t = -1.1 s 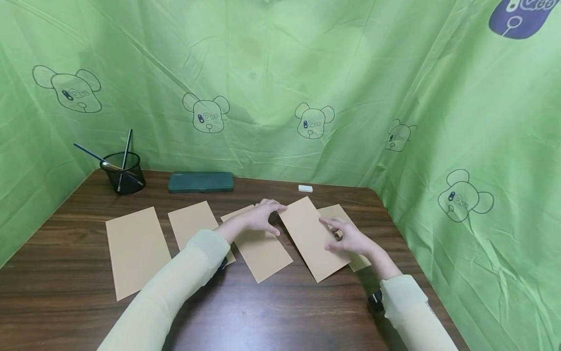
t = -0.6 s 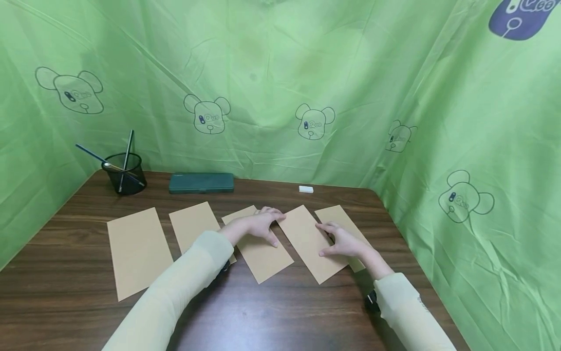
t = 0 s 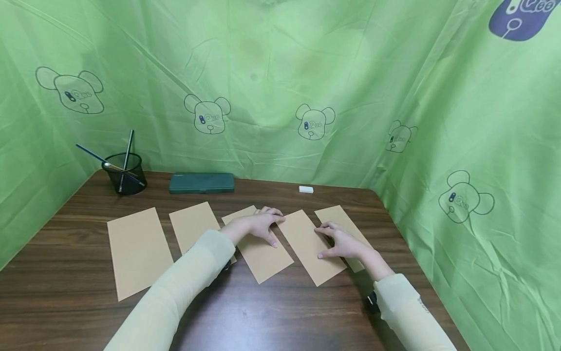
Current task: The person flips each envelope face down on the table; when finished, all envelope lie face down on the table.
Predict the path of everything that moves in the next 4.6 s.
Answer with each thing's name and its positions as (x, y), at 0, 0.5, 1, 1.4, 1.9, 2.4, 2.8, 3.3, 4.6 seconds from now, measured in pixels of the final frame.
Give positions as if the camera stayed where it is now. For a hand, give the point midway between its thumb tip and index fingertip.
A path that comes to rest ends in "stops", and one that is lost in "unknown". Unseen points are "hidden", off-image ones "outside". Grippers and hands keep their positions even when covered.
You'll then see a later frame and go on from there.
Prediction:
left hand: (280, 233) (287, 227) (307, 225) (317, 230) (319, 237) unknown
right hand: (317, 244) (341, 237) (356, 244) (355, 245) (342, 242) (340, 244) (341, 244) (342, 234) (337, 215)

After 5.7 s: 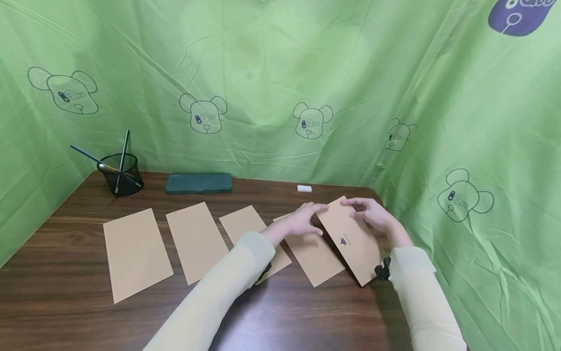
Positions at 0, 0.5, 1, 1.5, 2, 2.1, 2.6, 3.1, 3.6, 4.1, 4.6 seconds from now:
brown envelope with a small dark emblem on one side: (352, 240) (352, 240) (347, 238) (342, 232) (343, 231) (344, 232) (339, 230) (340, 230) (347, 234) (351, 235) (350, 238)
left hand: (325, 221) (328, 217) (325, 214) (322, 208) (316, 207) (314, 207) (311, 205) (311, 203) (316, 218) (311, 238) (308, 241)
right hand: (345, 210) (341, 211) (335, 220) (336, 231) (341, 231) (342, 231) (345, 229) (352, 227) (357, 230) (360, 232) (355, 241)

